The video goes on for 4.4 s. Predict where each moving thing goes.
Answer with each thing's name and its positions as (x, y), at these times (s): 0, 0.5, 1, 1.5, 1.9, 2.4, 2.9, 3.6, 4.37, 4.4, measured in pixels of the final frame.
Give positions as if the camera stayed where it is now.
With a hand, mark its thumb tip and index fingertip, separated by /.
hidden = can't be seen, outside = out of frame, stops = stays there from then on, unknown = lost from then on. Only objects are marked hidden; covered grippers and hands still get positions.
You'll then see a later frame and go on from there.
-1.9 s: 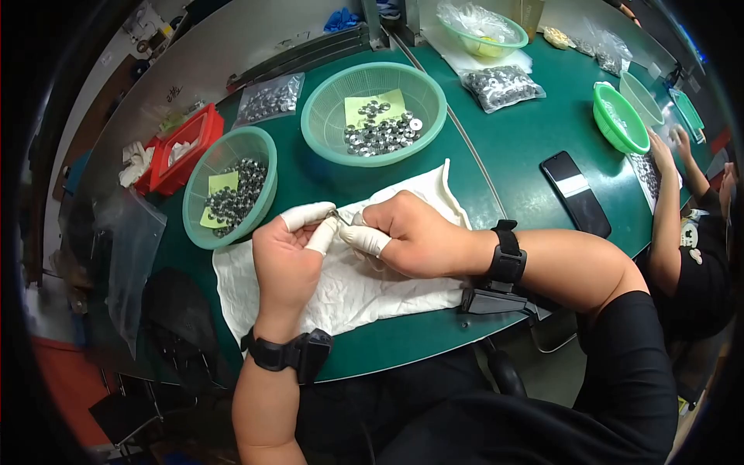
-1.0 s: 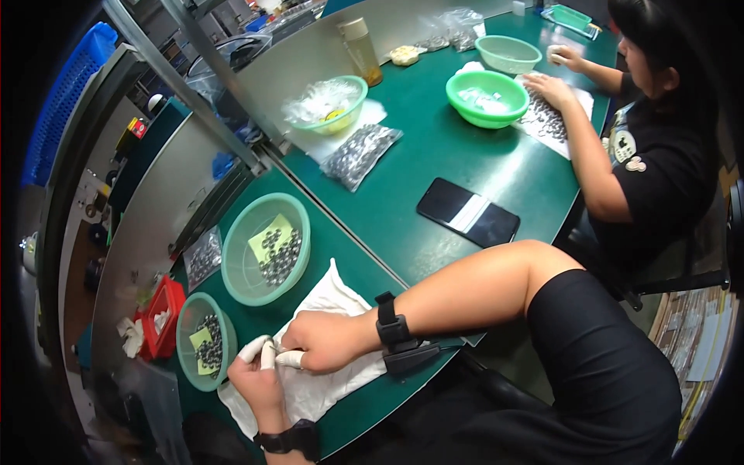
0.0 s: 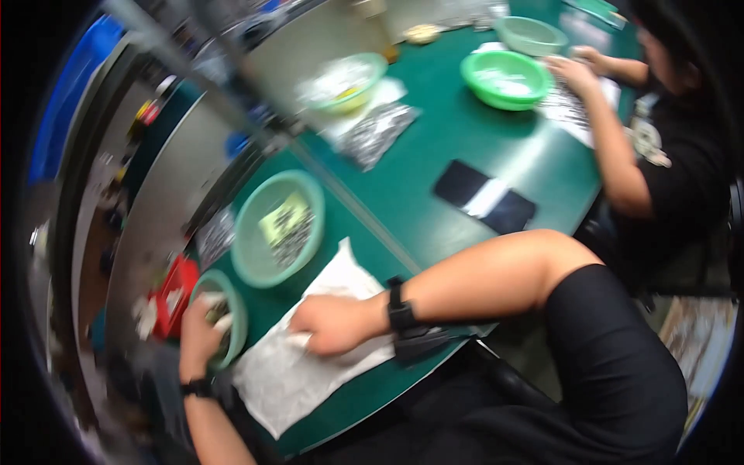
thin metal pick tool: hidden hidden hidden hidden (280, 320) (285, 316) (288, 317) stops
small metal ring: hidden hidden hidden hidden (270, 316) (288, 313) (286, 321) (291, 319) (286, 317) (285, 315)
left hand: (227, 320)/(222, 301) (221, 323)/(222, 315) (219, 330)/(214, 323) (224, 335)/(223, 321) (266, 322)/(267, 309) (288, 322)/(289, 312) (287, 327)/(286, 315) (294, 329)/(287, 313) (286, 323)/(285, 315) (286, 323)/(284, 315)
right hand: (300, 344)/(309, 339) (293, 343)/(306, 336) (291, 343)/(310, 339) (291, 338)/(312, 335) (291, 320)/(303, 335) (293, 323)/(306, 336) (299, 331)/(318, 338) (303, 336)/(330, 337) stops

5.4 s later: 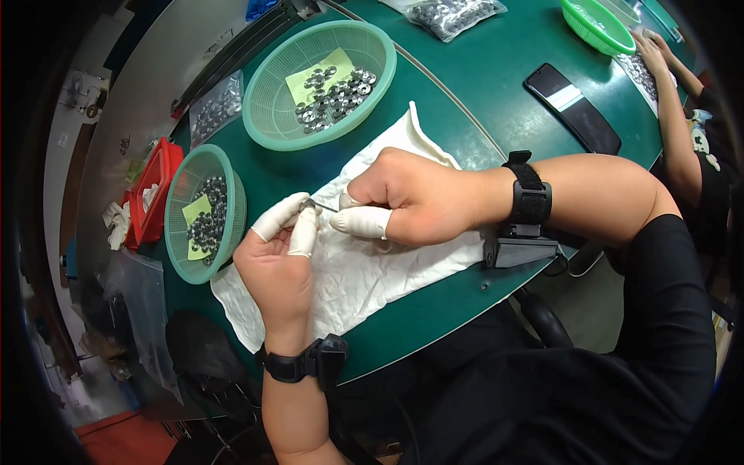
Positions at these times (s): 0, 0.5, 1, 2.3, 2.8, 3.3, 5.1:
thin metal pick tool: (327, 207) (331, 213) (321, 209) (319, 203) (325, 216) (328, 212) (328, 229)
small metal ring: (309, 203) (316, 207) (296, 213) (305, 199) (302, 200) (316, 204) (312, 219)
left hand: (308, 216)/(300, 195) (316, 219)/(307, 198) (296, 224)/(291, 204) (311, 216)/(298, 190) (304, 212)/(296, 193) (317, 217)/(307, 195) (310, 224)/(308, 209)
right hand: (343, 226)/(373, 239) (348, 229)/(372, 234) (336, 226)/(358, 226) (328, 215)/(364, 242) (340, 240)/(377, 236) (342, 235)/(373, 232) (336, 252)/(361, 245)

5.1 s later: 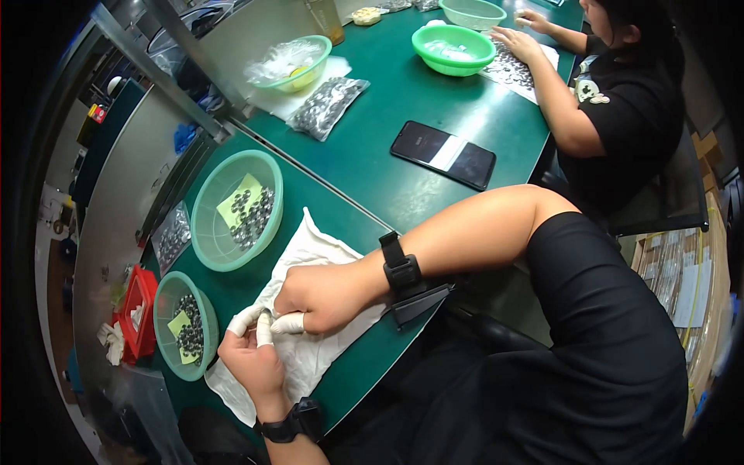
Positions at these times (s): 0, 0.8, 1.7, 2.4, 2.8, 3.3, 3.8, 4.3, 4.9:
thin metal pick tool: (273, 317) (255, 326) (474, 108) (465, 136) (457, 156) (444, 175) (462, 157) (445, 165) (331, 246)
black smartphone: (443, 155) (443, 155) (447, 153) (418, 182) (414, 190) stops
left hand: (264, 316)/(260, 305) (217, 268)/(210, 255) (237, 313)/(231, 296) (240, 313)/(236, 297) (235, 317)/(231, 300) (234, 318)/(229, 302) unknown
right hand: (282, 331)/(301, 323) (278, 344)/(304, 339) (477, 117)/(466, 132) (430, 135)/(425, 156) (468, 175)/(453, 183) (457, 198)/(449, 195) (473, 180)/(462, 184) (460, 185)/(453, 190) (243, 285)/(266, 327)

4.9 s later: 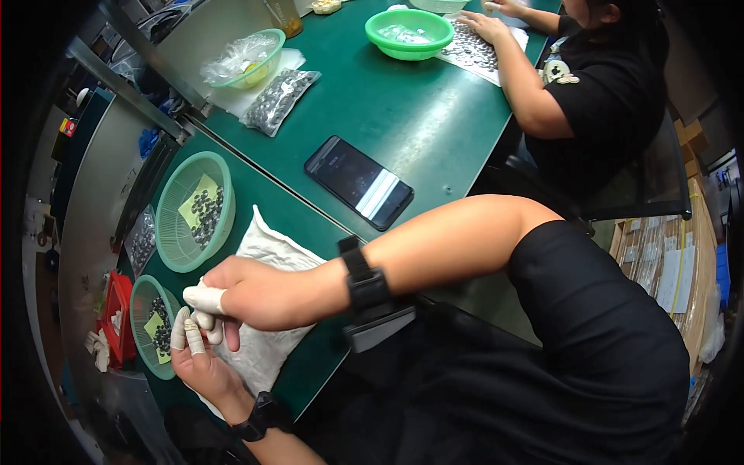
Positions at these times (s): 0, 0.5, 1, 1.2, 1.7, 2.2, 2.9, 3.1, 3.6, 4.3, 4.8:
thin metal pick tool: (269, 247) (198, 318) (204, 328) (206, 331) (203, 334) (209, 329) stops
small metal ring: hidden hidden hidden hidden (153, 335) (192, 322) stops
left hand: (186, 324)/(182, 308) (162, 348)/(157, 333) (174, 326)/(169, 309) (169, 331)/(166, 318) (153, 337)/(145, 328) (192, 328)/(185, 315) (201, 328)/(192, 315) (202, 328)/(193, 317) (206, 330)/(194, 317) (198, 328)/(185, 315) (202, 328)/(189, 313)
right hand: (187, 293)/(213, 330) (208, 328)/(226, 348) (214, 344)/(237, 348) (215, 344)/(236, 348) (215, 348)/(235, 349) (222, 342)/(235, 344) (232, 339)/(232, 336) (232, 339)/(232, 336) (229, 338)/(235, 336) stops

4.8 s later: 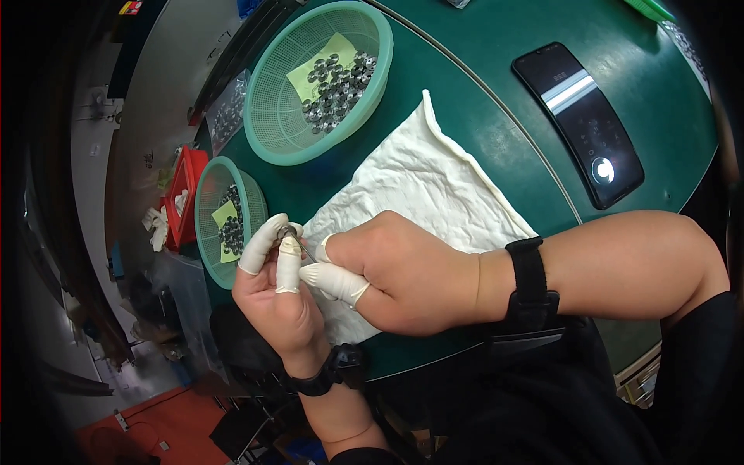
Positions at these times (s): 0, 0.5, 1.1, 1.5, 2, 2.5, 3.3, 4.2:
left hand: (291, 244)/(276, 219) (302, 247)/(291, 221) (297, 249)/(280, 224) (290, 246)/(272, 226) (294, 247)/(276, 224) (302, 249)/(287, 224) (301, 249)/(286, 226) (209, 191)/(203, 174)
right hand: (325, 282)/(342, 281) (326, 276)/(343, 275) (320, 276)/(341, 279) (318, 279)/(344, 281) (326, 283)/(351, 281) (325, 276)/(347, 276) (323, 276)/(344, 277) (320, 268)/(356, 271)

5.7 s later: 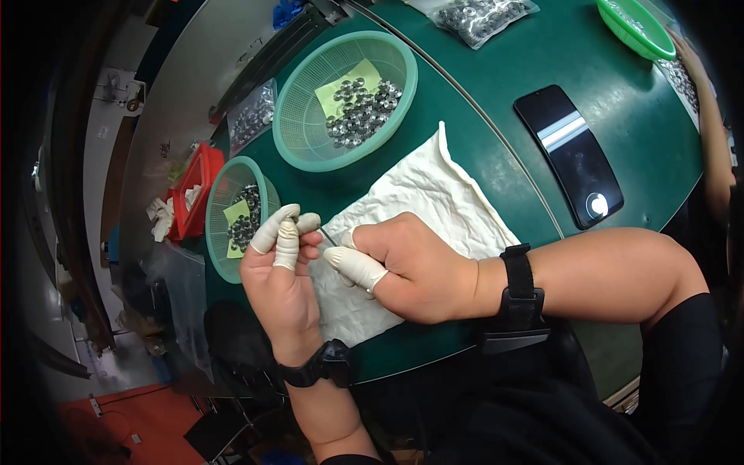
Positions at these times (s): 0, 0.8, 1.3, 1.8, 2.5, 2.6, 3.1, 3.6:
small metal ring: (292, 219) (317, 225) (322, 228) (306, 228) (311, 222) (315, 227) (318, 229) (323, 230)
left hand: (288, 224)/(292, 206) (316, 227)/(314, 206) (322, 232)/(317, 212) (308, 235)/(299, 213) (311, 230)/(302, 210) (313, 235)/(305, 212) (320, 239)/(309, 217) (323, 241)/(314, 220)
right hand: (342, 261)/(373, 273) (344, 258)/(365, 269) (347, 257)/(354, 261) (341, 260)/(352, 266) (342, 259)/(374, 269) stops

